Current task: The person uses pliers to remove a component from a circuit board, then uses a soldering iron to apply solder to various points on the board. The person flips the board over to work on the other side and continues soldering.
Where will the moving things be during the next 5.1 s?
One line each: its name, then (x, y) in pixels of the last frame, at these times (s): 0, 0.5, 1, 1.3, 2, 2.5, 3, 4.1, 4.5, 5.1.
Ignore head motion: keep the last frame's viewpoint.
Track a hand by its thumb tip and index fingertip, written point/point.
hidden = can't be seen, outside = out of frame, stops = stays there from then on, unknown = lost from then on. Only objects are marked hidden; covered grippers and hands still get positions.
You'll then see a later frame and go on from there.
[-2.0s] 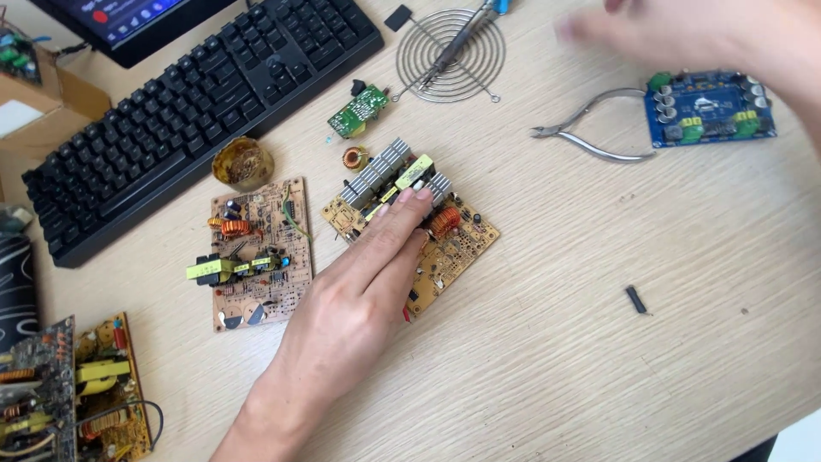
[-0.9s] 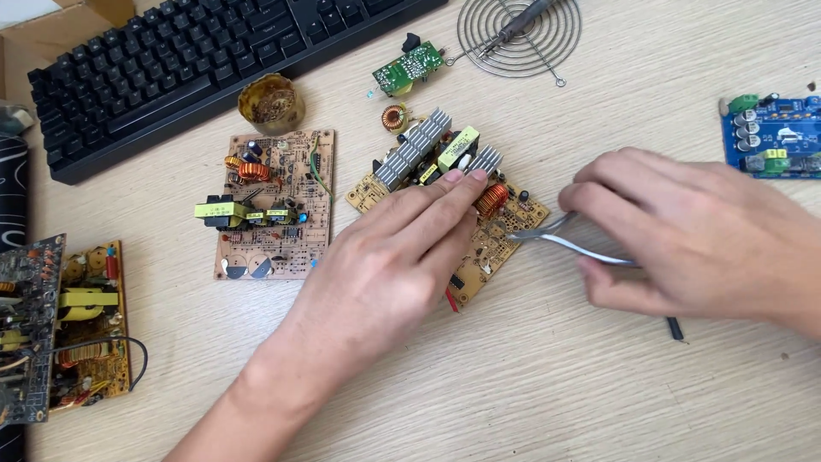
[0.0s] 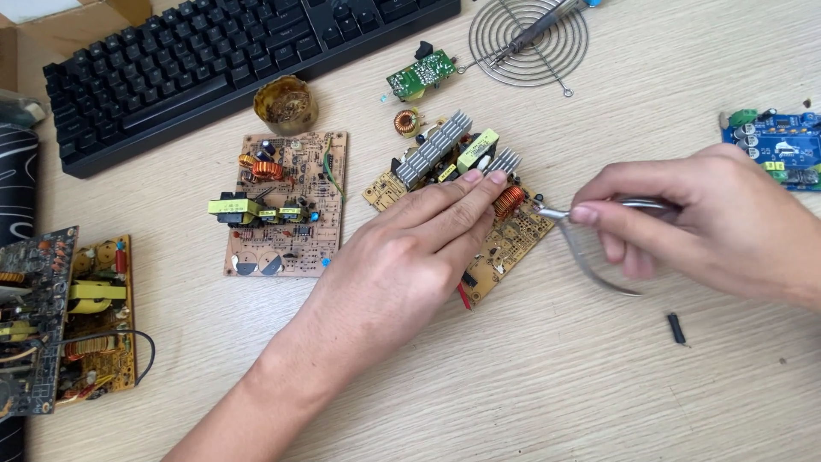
yellow and green circuit board with heatsinks: (459, 212) (448, 201) (448, 198) (448, 199) (457, 201) stops
silver cutting pliers: (593, 228) (555, 229) (557, 232) (551, 217) (547, 215) (545, 217) (547, 219) (553, 216) stops
left hand: (465, 245)/(497, 207) (468, 220)/(473, 197) (437, 240)/(480, 191) (440, 240)/(483, 192) (449, 252)/(501, 191) (461, 245)/(499, 196) (456, 247)/(498, 194) (464, 247)/(505, 196) (471, 248)/(503, 197) (463, 248)/(507, 196)
right hand: (586, 222)/(580, 233) (569, 291)/(572, 205) (553, 247)/(566, 194) (526, 223)/(565, 186) (517, 222)/(541, 187) (516, 226)/(560, 204) (525, 227)/(557, 204) (527, 223)/(563, 199) (533, 220)/(567, 201) (531, 216)/(566, 196)

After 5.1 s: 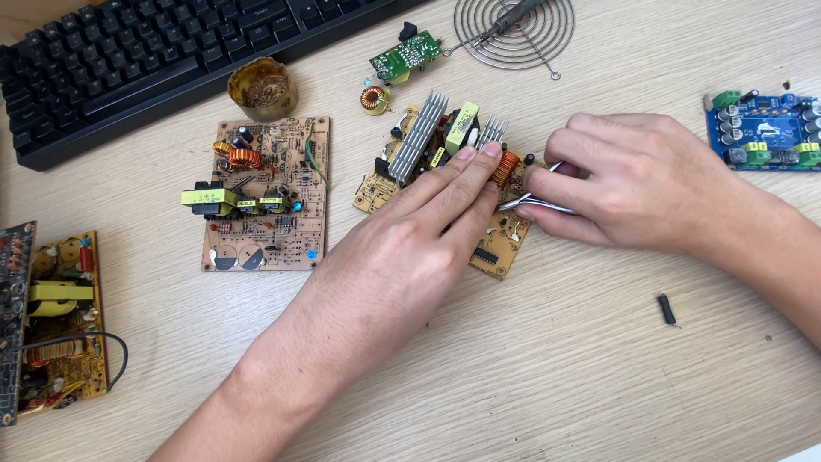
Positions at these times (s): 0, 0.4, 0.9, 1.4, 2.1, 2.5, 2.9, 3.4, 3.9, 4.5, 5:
silver cutting pliers: (544, 199) (541, 195) (535, 198) (537, 200) (531, 198) (545, 201) (559, 189) (553, 202) (543, 191) (541, 199) (541, 192)
right hand: (520, 204)/(554, 183) (513, 197)/(545, 171) (504, 199)/(544, 178) (510, 199)/(542, 181) (508, 196)/(551, 191) (515, 204)/(547, 191) (519, 203)/(549, 201) (520, 200)/(554, 185) stops

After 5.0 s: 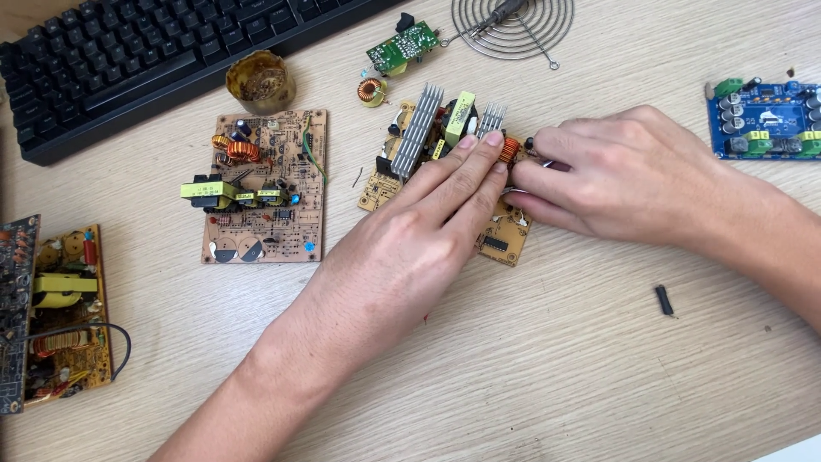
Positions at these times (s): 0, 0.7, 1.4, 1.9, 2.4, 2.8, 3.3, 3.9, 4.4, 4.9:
yellow and green circuit board with heatsinks: (453, 181) (440, 153) (426, 157) stops
silver cutting pliers: (539, 182) (618, 162) (607, 159) (610, 163) (600, 162) (591, 164) (600, 161) stops
copper-wound toroid coil: hidden (547, 405) (446, 244) (376, 133) (354, 107) (386, 132) (532, 235) (541, 244) (541, 243) (529, 239)
left hand: (459, 224)/(504, 162) (441, 224)/(505, 134) (643, 318)/(666, 293) (357, 124)/(385, 126) (337, 130)/(351, 95) (355, 130)/(357, 126) (493, 224)/(508, 224) (510, 269)/(512, 255) (515, 280)/(512, 247) (503, 265)/(501, 239)
right hand: (513, 193)/(554, 179) (599, 167)/(629, 155) (588, 177)/(612, 155) (589, 182)/(609, 157) (583, 189)/(596, 153) (583, 192)/(573, 146) (554, 268)/(546, 231) (564, 264)/(551, 232) (556, 264)/(543, 228) (558, 262)/(549, 224)

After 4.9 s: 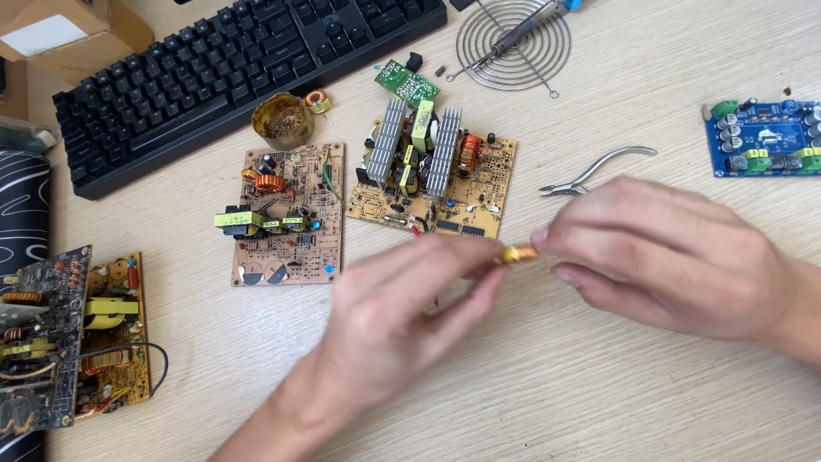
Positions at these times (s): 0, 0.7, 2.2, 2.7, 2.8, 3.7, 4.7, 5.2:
yellow and green circuit board with heatsinks: (432, 178) (432, 178) (439, 178) (444, 179) (446, 178) (455, 184) (402, 224) (403, 235)
silver cutting pliers: (594, 181) (590, 190) (579, 203) (582, 209) (582, 209) (599, 208) (642, 151) (642, 151)
blue-handled soldering iron: (541, 17) (541, 17) (541, 17) (541, 17) (541, 17) (541, 17) (538, 11) (641, 31)
copper-wound toroid coil: (520, 254) (368, 89) stops
left hand: (505, 278)/(501, 254) (437, 217)/(416, 193) (434, 225)/(466, 171) (434, 223)/(468, 173) (433, 224)/(469, 173) (438, 227)/(477, 181) (444, 221)/(451, 203) (451, 190)/(435, 188)
right hand: (558, 275)/(547, 240) (604, 218)/(581, 167) (578, 219)/(584, 178) (573, 218)/(593, 199) (573, 218)/(589, 203) (600, 219)/(592, 198) outside unknown

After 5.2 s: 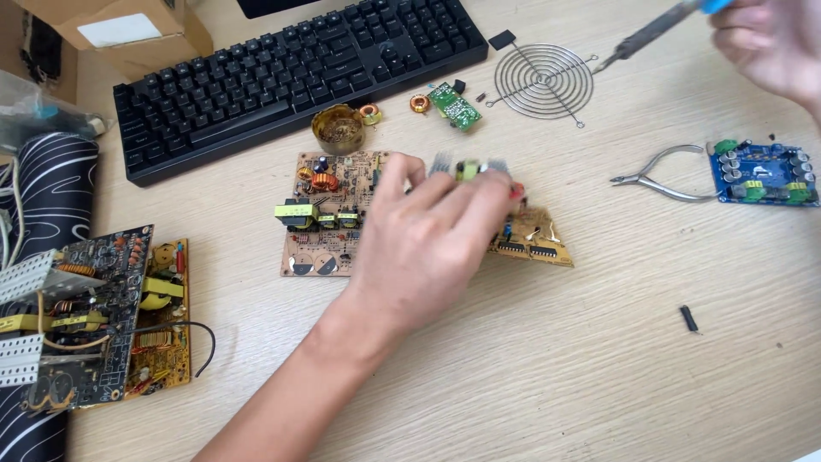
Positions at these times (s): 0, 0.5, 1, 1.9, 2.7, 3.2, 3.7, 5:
yellow and green circuit board with heatsinks: (494, 221) (486, 281) (545, 288) (537, 242) (531, 249) (533, 248) (533, 247) (538, 252)
blue-handled soldering iron: (651, 70) (773, 103) (690, 119) (689, 102) (666, 113) stops
left hand: (517, 189)/(503, 186) (479, 185)/(460, 222) (515, 203)/(489, 241) (518, 184)/(526, 171) (501, 205)/(511, 169) (503, 202)/(516, 170) (504, 204)/(518, 170) (510, 206)/(521, 165)

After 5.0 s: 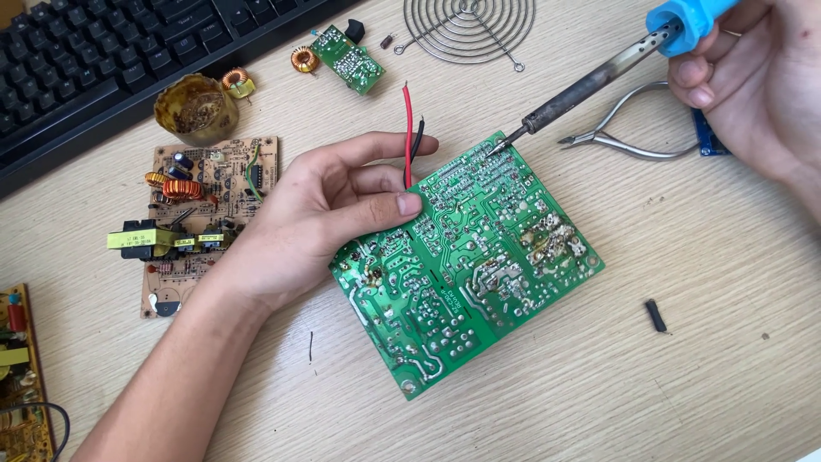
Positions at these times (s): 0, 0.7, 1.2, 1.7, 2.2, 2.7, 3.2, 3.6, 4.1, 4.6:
blue-handled soldering iron: (631, 56) (642, 42) (645, 38) (646, 38) (640, 42) stops
left hand: (419, 209)/(438, 148) (420, 207)/(439, 147) (421, 208)/(442, 149) (420, 207)/(442, 150) (421, 208)/(443, 153) (419, 206)/(442, 155) (421, 206)/(442, 154) (420, 205)/(441, 155) (419, 206)/(442, 154) (456, 195)/(456, 174)
right hand: outside/(736, 44) outside/(725, 18) outside/(734, 30) outside/(737, 23) outside outside outside outside outside outside/(710, 2)

